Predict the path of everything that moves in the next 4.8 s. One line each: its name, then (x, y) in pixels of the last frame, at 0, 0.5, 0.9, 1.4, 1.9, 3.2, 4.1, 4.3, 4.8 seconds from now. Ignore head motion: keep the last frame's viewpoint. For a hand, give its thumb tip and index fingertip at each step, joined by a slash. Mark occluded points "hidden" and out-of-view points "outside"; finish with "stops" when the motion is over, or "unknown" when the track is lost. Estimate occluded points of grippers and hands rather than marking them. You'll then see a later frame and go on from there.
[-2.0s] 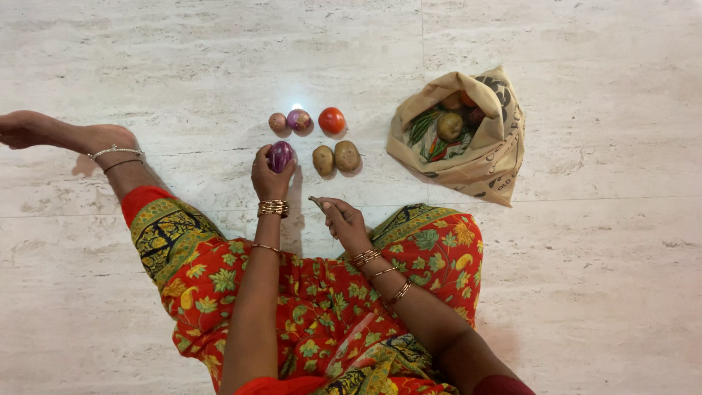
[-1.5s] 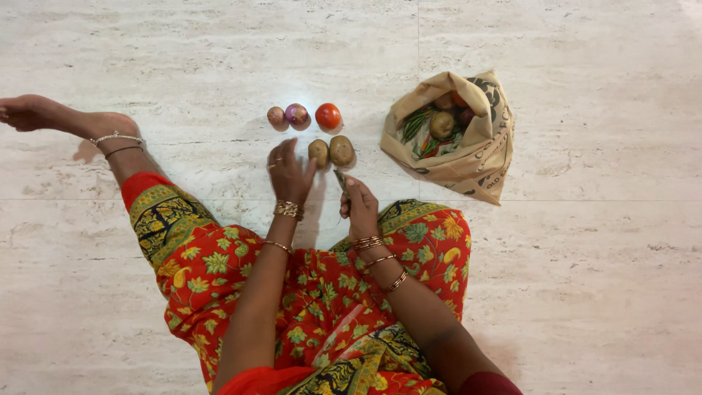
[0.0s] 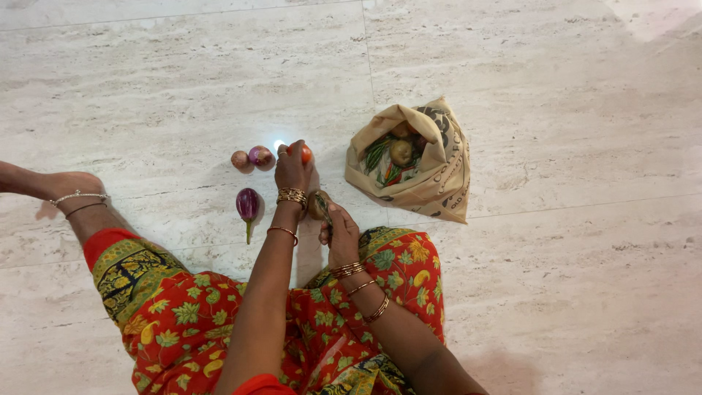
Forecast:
red tomato: (301, 155) (313, 148) stops
orange-yellow tomato: hidden hidden hidden hidden hidden hidden (381, 162) (337, 176) (266, 230)
small dark green scrub pad: (322, 208) (338, 203) (347, 192) (344, 195) (340, 188) (329, 193) (331, 194) (324, 204) (302, 238)
left hand: (310, 162)/(301, 141) (313, 154)/(302, 140) outside outside (488, 391)/(499, 393) (414, 117)/(410, 107) (394, 165)/(376, 150) (342, 177)/(332, 159) (279, 242)/(259, 216)
right hand: (333, 207)/(324, 203) (348, 201)/(339, 195) (358, 192)/(350, 193) (354, 193)/(345, 191) (349, 185)/(340, 183) (338, 198)/(327, 211) (348, 198)/(333, 202) (349, 201)/(339, 197) (310, 250)/(309, 238)

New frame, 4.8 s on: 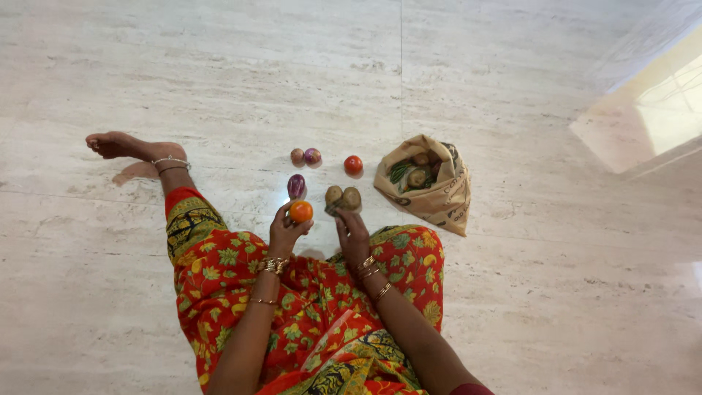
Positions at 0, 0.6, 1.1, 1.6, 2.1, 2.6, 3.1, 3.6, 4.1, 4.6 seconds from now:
orange-yellow tomato: (301, 212) (285, 229) (292, 231) (296, 233) (300, 236) (301, 237) (298, 234) (304, 240) (299, 236) (291, 230)
small dark green scrub pad: (333, 210) (322, 222) (292, 235) (286, 238) (298, 230) (302, 228) (290, 240) (305, 231) (302, 231) (291, 235)
left hand: (310, 222)/(297, 202) (293, 235)/(279, 222) (304, 238)/(287, 222) (306, 242)/(292, 224) (309, 244)/(299, 226) (307, 246)/(298, 226) (304, 242)/(293, 225) (310, 250)/(305, 229) (306, 248)/(296, 226) (297, 240)/(287, 222)
right hand: (337, 221)/(339, 210) (328, 231)/(330, 215) (304, 241)/(300, 228) (297, 244)/(294, 235) (306, 236)/(305, 226) (311, 234)/(310, 226) (300, 247)/(298, 238) (314, 239)/(313, 229) (312, 238)/(310, 228) (301, 245)/(296, 234)

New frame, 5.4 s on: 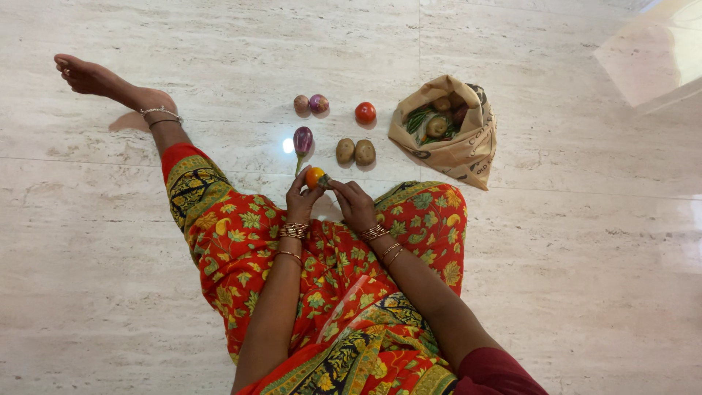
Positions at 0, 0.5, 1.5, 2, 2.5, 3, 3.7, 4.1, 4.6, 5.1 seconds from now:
orange-yellow tomato: (316, 177) (329, 185) (321, 174) (327, 176) (327, 182) (321, 174) (317, 171) (319, 173) (323, 179) (317, 176)
small dark green scrub pad: (325, 181) (334, 175) (328, 179) (337, 172) (337, 172) (333, 172) (325, 177) (332, 173) (336, 172) (328, 177)
left hand: (323, 185)/(311, 166) (336, 196)/(326, 172) (328, 187)/(313, 166) (331, 189)/(320, 168) (330, 195)/(323, 171) (320, 184)/(318, 162) (312, 179)/(312, 164) (313, 176)/(316, 165) (315, 181)/(321, 172) (307, 177)/(316, 171)
right hand: (337, 191)/(332, 180) (345, 183)/(342, 173) (342, 188)/(337, 177) (348, 183)/(344, 172) (347, 181)/(344, 170) (344, 184)/(340, 172) (338, 188)/(332, 176) (341, 185)/(337, 173) (344, 181)/(341, 170) (339, 188)/(334, 176)

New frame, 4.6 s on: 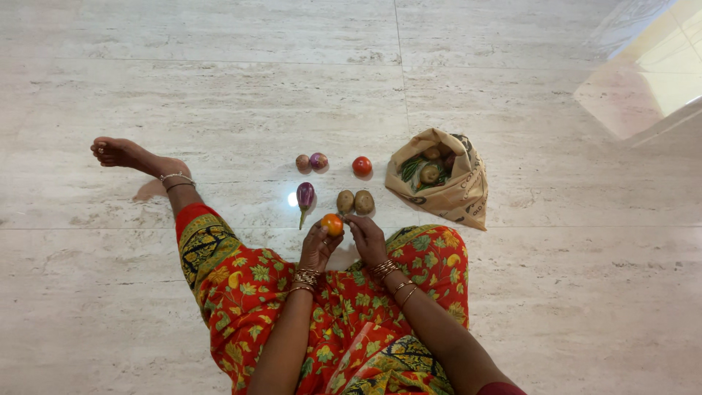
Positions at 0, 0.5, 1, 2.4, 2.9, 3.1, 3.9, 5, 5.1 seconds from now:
small dark green scrub pad: (343, 217) (336, 222) (330, 226) (339, 214) (341, 217) (350, 213) (346, 217) (338, 224) (344, 220)
left hand: (324, 227)/(329, 218) (316, 224)/(324, 218) (315, 223)/(324, 218) (321, 225)/(328, 219) (328, 226)/(335, 216) (338, 230)/(341, 217) (333, 229)/(336, 222) stops
right hand: (351, 225)/(348, 215) (347, 231)/(342, 220) (342, 237)/(336, 227) (348, 225)/(343, 216) (349, 226)/(348, 218) (355, 220)/(354, 214) (352, 225)/(351, 219) (345, 235)/(342, 226) (351, 228)/(348, 220)

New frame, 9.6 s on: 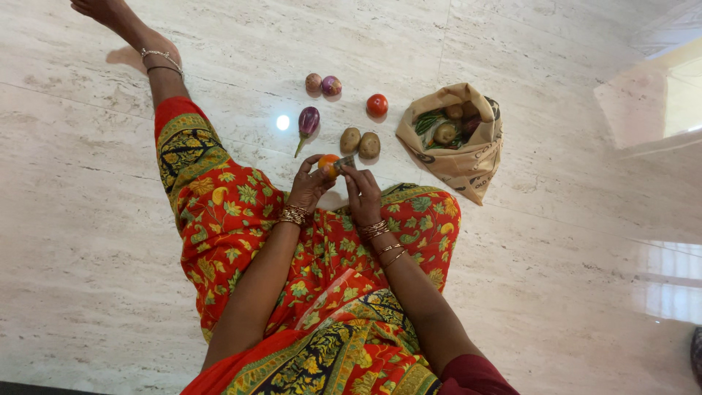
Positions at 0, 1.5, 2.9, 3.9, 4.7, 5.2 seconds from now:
orange-yellow tomato: (329, 166) (331, 173) (324, 171) (338, 179) (336, 174) (328, 173)
small dark green scrub pad: (343, 165) (345, 171) (336, 177) (351, 168) (352, 168) (342, 173)
left hand: (325, 169)/(323, 156) (337, 182)/(327, 163) (336, 181)/(319, 159) (350, 189)/(335, 166) (348, 184)/(334, 162) (340, 182)/(323, 163)

